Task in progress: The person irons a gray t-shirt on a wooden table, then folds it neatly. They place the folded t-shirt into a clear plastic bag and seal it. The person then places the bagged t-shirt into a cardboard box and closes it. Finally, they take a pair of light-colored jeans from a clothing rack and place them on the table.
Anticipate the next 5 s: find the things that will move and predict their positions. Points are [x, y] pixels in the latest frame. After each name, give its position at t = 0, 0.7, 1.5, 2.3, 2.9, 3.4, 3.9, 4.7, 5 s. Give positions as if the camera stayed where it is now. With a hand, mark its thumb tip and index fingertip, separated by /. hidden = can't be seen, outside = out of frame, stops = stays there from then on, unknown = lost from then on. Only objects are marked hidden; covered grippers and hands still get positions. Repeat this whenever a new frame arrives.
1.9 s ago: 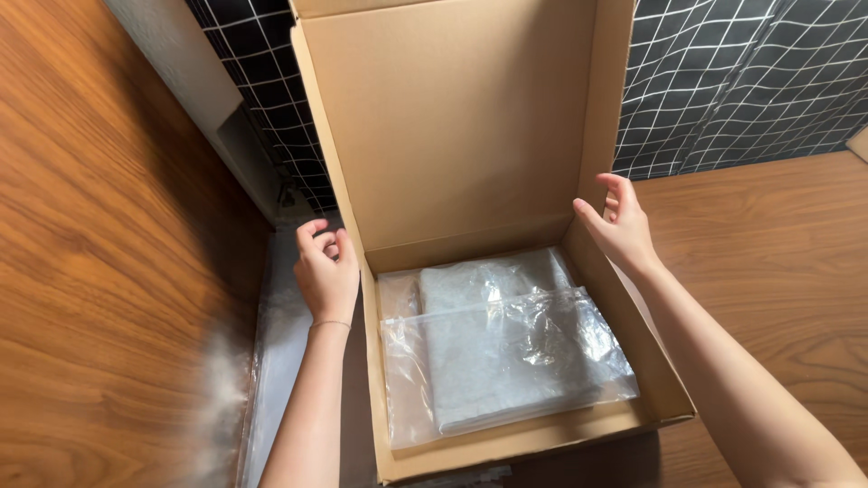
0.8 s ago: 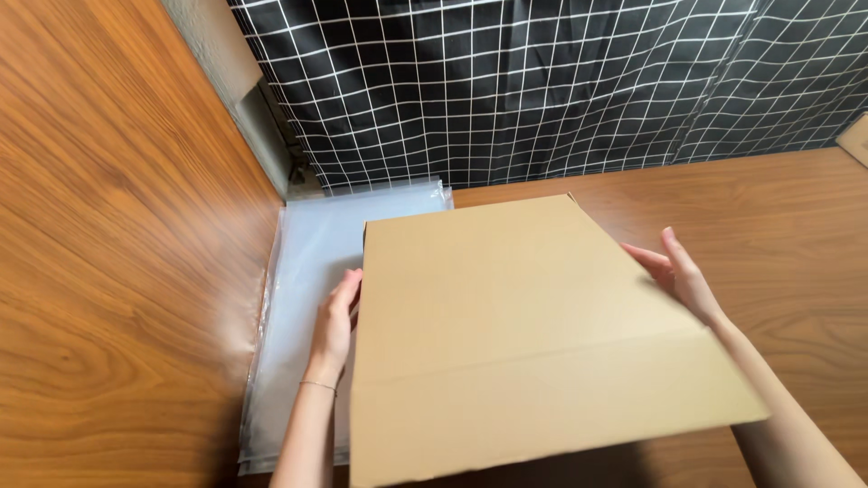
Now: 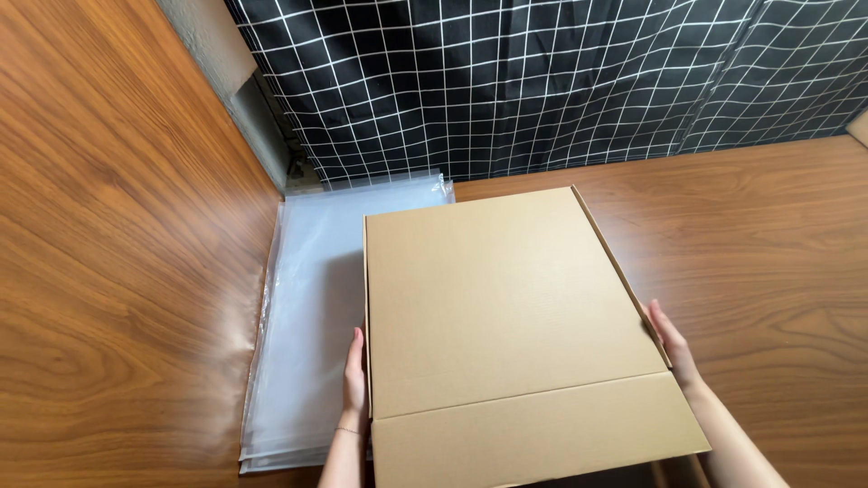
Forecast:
brown cardboard box: [502, 314] [526, 210] [519, 234] [519, 256] [619, 265] [609, 312] [593, 320] [644, 393] [667, 453]
left hand: [355, 333]/[380, 317] [272, 171]/[324, 136] [291, 164]/[299, 133] [314, 227]/[314, 179] [418, 213]/[438, 176] [512, 334]/[492, 313] [544, 392]/[527, 366] outside outside
right hand: [647, 305]/[608, 300] outside/[716, 78] [766, 83]/[745, 91] [748, 164]/[704, 116] outside/[862, 204] outside/[861, 324] [836, 392]/[809, 379] outside outside

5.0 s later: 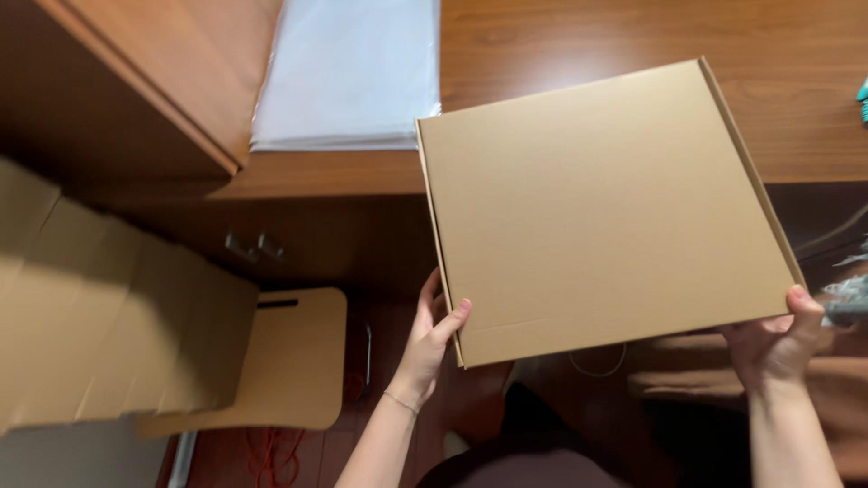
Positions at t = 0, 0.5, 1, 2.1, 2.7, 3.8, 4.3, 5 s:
brown cardboard box: [599, 217] [421, 265] [335, 379] [346, 351] [338, 348] [338, 348] hidden hidden
left hand: [461, 304]/[441, 270] [291, 464]/[291, 433] outside [278, 439]/[280, 436] [288, 421]/[292, 427] [210, 266]/[221, 249] [395, 179]/[408, 169] [634, 241]/[653, 236]
right hand: [790, 295]/[759, 256] [576, 286]/[564, 261] [394, 304]/[389, 296] [319, 289]/[333, 284] [321, 291]/[331, 289] [483, 174]/[466, 172] [783, 306]/[760, 287] outside

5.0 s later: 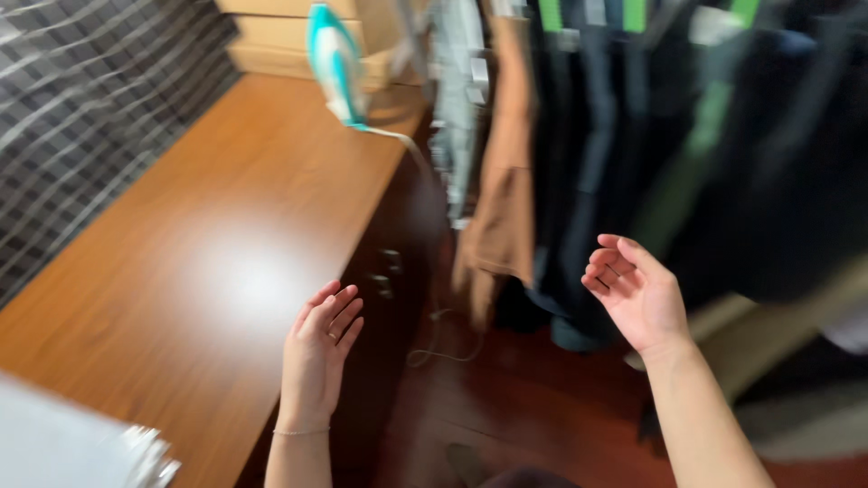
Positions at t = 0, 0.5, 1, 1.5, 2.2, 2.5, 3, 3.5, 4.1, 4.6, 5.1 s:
left hand: [328, 304]/[334, 286] [528, 357]/[533, 338] outside/[862, 388] outside outside outside outside outside outside outside outside
right hand: [617, 247]/[600, 244] outside outside outside outside outside outside outside outside outside outside

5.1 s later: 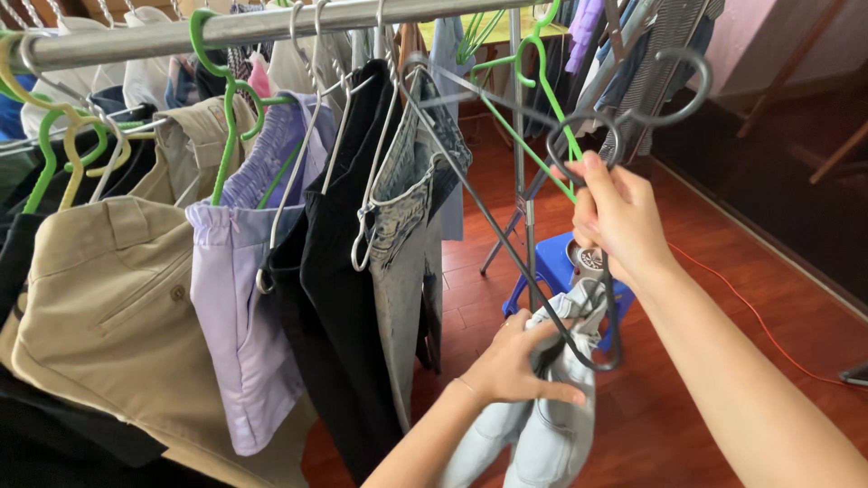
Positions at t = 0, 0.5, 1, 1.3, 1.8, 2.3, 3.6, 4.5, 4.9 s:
light-colored jeans: [545, 400] [529, 386] [471, 358] [451, 347] [439, 337] [429, 359] outside outside outside
dark gray plastic hanger: [542, 203] [530, 205] [586, 248] [549, 190] [483, 104] [516, 123] hidden hidden hidden
left hand: [575, 405]/[577, 325] [563, 353]/[548, 342] [464, 314]/[447, 315] [440, 315]/[438, 316] [429, 324]/[427, 323] [423, 329]/[424, 332] outside outside outside
right hand: [584, 156]/[553, 177] [580, 165]/[544, 179] [609, 162]/[582, 169] [540, 121]/[531, 149] [487, 47]/[486, 66] [519, 108]/[531, 81] outside outside outside

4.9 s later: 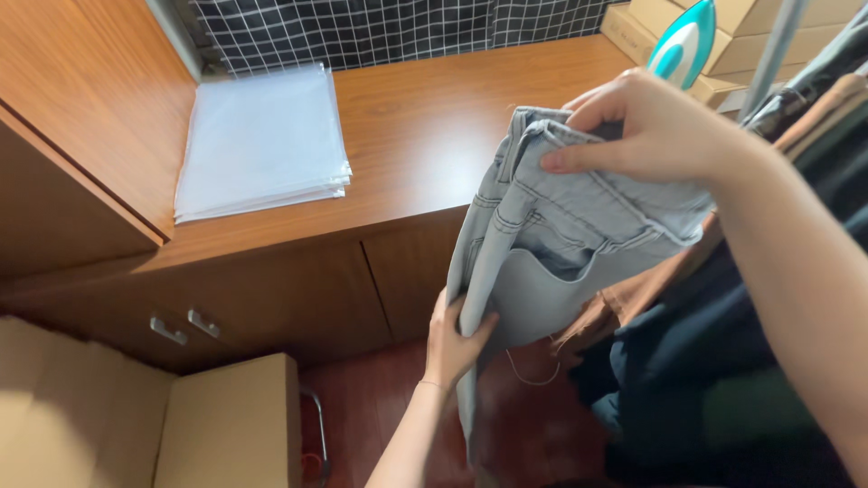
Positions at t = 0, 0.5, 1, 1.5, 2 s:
light-colored jeans: [549, 258] [568, 183] [518, 146] [445, 130] [474, 97]
left hand: [486, 319]/[476, 299] [470, 296]/[468, 289] [379, 222]/[358, 234] [327, 96]/[293, 108] [383, 96]/[365, 109]
right hand: [540, 167]/[574, 173] [595, 47]/[594, 52] outside [585, 38]/[592, 53] [549, 19]/[558, 25]

